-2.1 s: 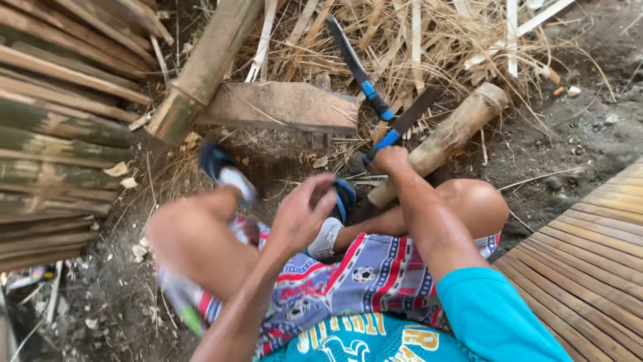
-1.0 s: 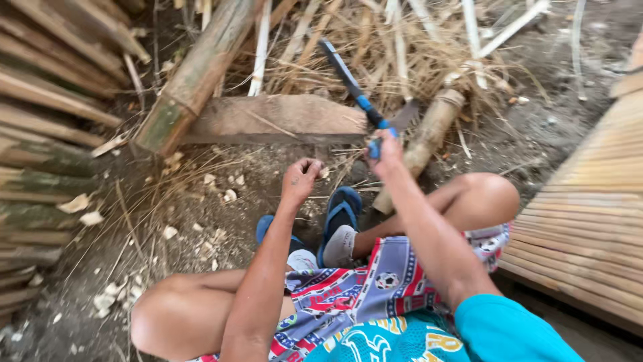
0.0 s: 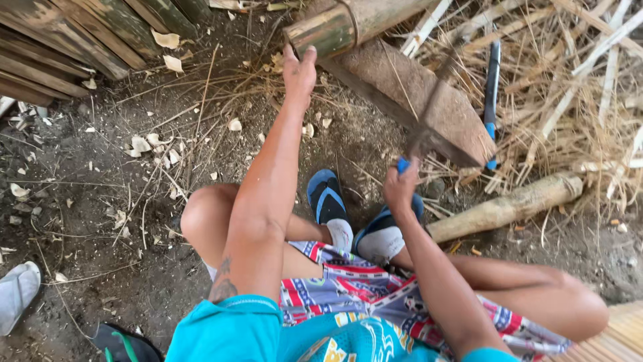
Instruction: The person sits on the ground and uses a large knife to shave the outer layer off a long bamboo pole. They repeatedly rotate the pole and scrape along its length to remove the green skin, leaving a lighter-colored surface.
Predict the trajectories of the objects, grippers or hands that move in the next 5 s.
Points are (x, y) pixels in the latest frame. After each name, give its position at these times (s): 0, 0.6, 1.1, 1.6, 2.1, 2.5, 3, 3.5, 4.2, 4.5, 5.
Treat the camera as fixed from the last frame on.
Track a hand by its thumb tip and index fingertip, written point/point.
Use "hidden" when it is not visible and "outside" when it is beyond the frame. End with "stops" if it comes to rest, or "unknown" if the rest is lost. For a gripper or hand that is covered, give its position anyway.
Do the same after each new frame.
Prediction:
large knife with blue handle: (428, 111) (431, 109) (418, 122) (408, 131) (413, 122) (415, 114) (408, 120) (419, 114) (420, 116) (381, 147) (393, 122)
long bamboo pole: (362, 17) (444, 83) (446, 93) (455, 68) (447, 83) (448, 71) (444, 73) (444, 83) (438, 87) (446, 85) (441, 81)
left hand: (313, 48)/(289, 35) (357, 142)/(350, 130) (366, 163)/(371, 150) (374, 161)/(377, 153) (375, 159)/(379, 150) (374, 158)/(380, 149) (375, 159)/(382, 149) (375, 156)/(379, 148) (371, 156)/(375, 135) (371, 153)/(377, 145) (365, 151)/(369, 144)
right hand: (398, 162)/(407, 154) (439, 155)/(457, 147) (433, 166)/(450, 162) (425, 175)/(441, 170) (435, 163)/(448, 157) (443, 163)/(456, 157) (439, 171)/(450, 166) (442, 164)/(452, 154) (441, 161)/(452, 155) (427, 168)/(438, 157) (429, 162)/(439, 156)

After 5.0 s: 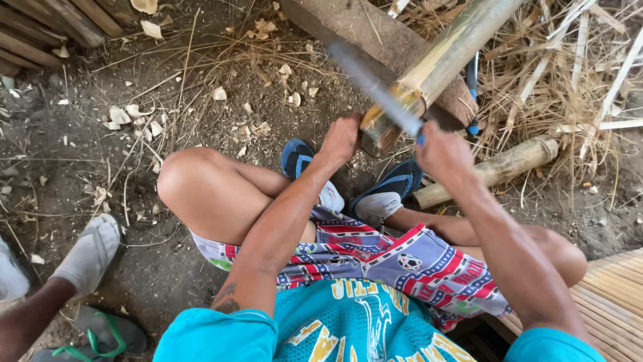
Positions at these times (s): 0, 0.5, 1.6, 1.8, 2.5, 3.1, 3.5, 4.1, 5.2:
large knife with blue handle: (387, 101) (367, 111) (401, 74) (379, 101) (379, 98) (336, 133) (340, 136) (383, 94) (329, 139)
long bamboo pole: (445, 58) (444, 50) (430, 59) (430, 61) (401, 80) (408, 72) (403, 66) (405, 74) (402, 79)
left hand: (355, 129)/(358, 122) (356, 129)/(357, 126) (352, 123)/(357, 110) (351, 134)/(352, 118) (319, 137)/(330, 125) (321, 136)/(333, 113) (322, 136)/(322, 127) (330, 136)/(338, 114) (332, 136)/(341, 113)
right hand: (421, 144)/(431, 138) (407, 154)/(418, 145) (418, 132)/(428, 125) (423, 133)/(427, 126) (400, 140)/(409, 133) (388, 156)/(389, 152) (395, 157)/(396, 146) (406, 141)/(414, 135) (380, 159)/(383, 154)

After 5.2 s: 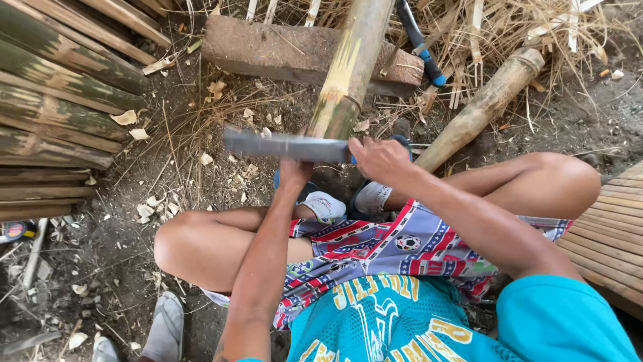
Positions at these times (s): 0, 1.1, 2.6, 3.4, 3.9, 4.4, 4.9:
large knife with blue handle: (309, 149) (313, 129) (405, 46) (373, 49) (336, 88) (356, 64) (321, 127)
long bamboo pole: (352, 65) (354, 66) (360, 75) (361, 62) (363, 50) (361, 59) (358, 57)
left hand: (314, 145)/(312, 121) (311, 150)/(315, 137) (321, 153)/(327, 137) (310, 149)/(313, 124) (309, 146)/(314, 124) (314, 145)/(316, 124) (319, 144)/(318, 129)
right hand: (364, 146)/(365, 140) (370, 142)/(373, 135) (425, 86)/(434, 75) (402, 96)/(409, 88) (378, 126)/(384, 117) (389, 107)/(397, 96) (371, 144)/(370, 133)

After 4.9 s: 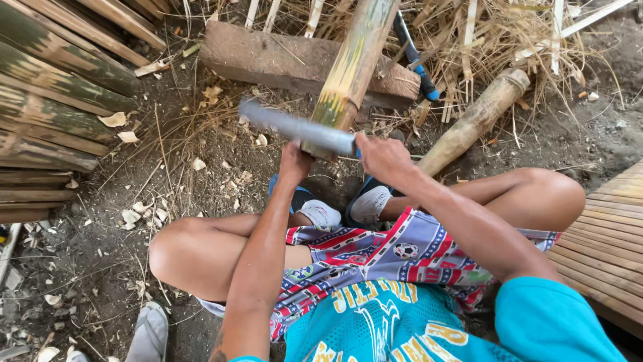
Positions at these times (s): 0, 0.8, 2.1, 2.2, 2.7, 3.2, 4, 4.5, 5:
large knife with blue handle: (316, 135) (320, 151) (389, 55) (374, 60) (322, 120) (357, 88) (347, 100) (338, 107) (335, 111)
long bamboo pole: (354, 68) (369, 65) (365, 76) (362, 76) (361, 75) (368, 81) stops
right hand: (366, 153)/(365, 142) (372, 157)/(369, 148) (407, 95)/(413, 83) (407, 98)/(415, 89) (379, 138)/(379, 131) (389, 130)/(396, 122) (393, 131)/(396, 126) (391, 128)/(391, 123) (384, 144)/(384, 134)

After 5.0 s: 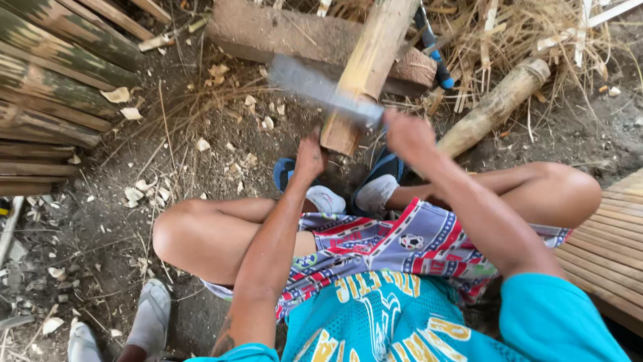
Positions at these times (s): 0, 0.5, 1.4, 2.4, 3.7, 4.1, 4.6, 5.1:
large knife with blue handle: (340, 99) (384, 55) (393, 43) (351, 81) (332, 126) (335, 96) (332, 112) (340, 89)
left hand: (326, 149)/(321, 136) (329, 151)/(327, 136) (319, 144)/(323, 128) (319, 148)/(316, 120) (324, 149)/(325, 140) (317, 143)/(318, 121) (322, 149)/(323, 143) (315, 150)/(315, 131)
right hand: (388, 133)/(389, 123) (421, 94)/(426, 82) (415, 88)/(421, 79) (390, 119)/(394, 113) (386, 131)/(383, 119) (377, 137)/(381, 129) (393, 124)/(392, 114) (379, 124)/(384, 114)

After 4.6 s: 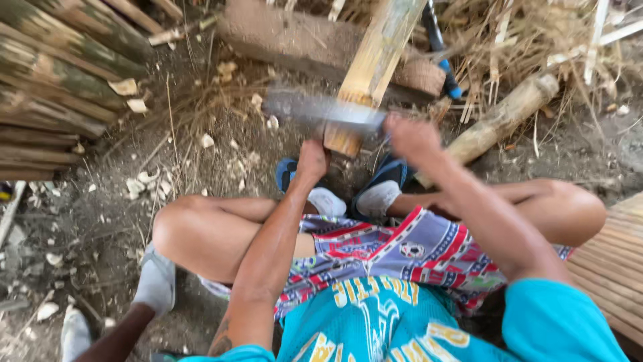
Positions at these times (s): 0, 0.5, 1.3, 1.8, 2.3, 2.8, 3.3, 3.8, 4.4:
large knife with blue handle: (340, 113) (349, 90) (381, 54) (381, 69) (399, 53) (397, 42) (388, 60) (405, 55) (303, 88)
long bamboo pole: (373, 66) (368, 65) (362, 63) (370, 57) (371, 49) (311, 29) (328, 43) (337, 77) (326, 87)
left hand: (326, 149)/(327, 144) (320, 150)/(321, 130) (321, 148)/(319, 131) (335, 104)/(321, 75) (375, 72)/(346, 61) (299, 87)/(275, 28) (327, 87)/(294, 44) (321, 141)/(295, 92) (302, 155)/(284, 127)
right hand: (399, 129)/(399, 118) (386, 128)/(392, 117) (406, 98)/(413, 89) (412, 111)/(415, 104) (390, 107)/(401, 111) (386, 102)/(398, 105) (396, 113)/(410, 102) (423, 102)/(440, 83) (354, 118)/(362, 101)

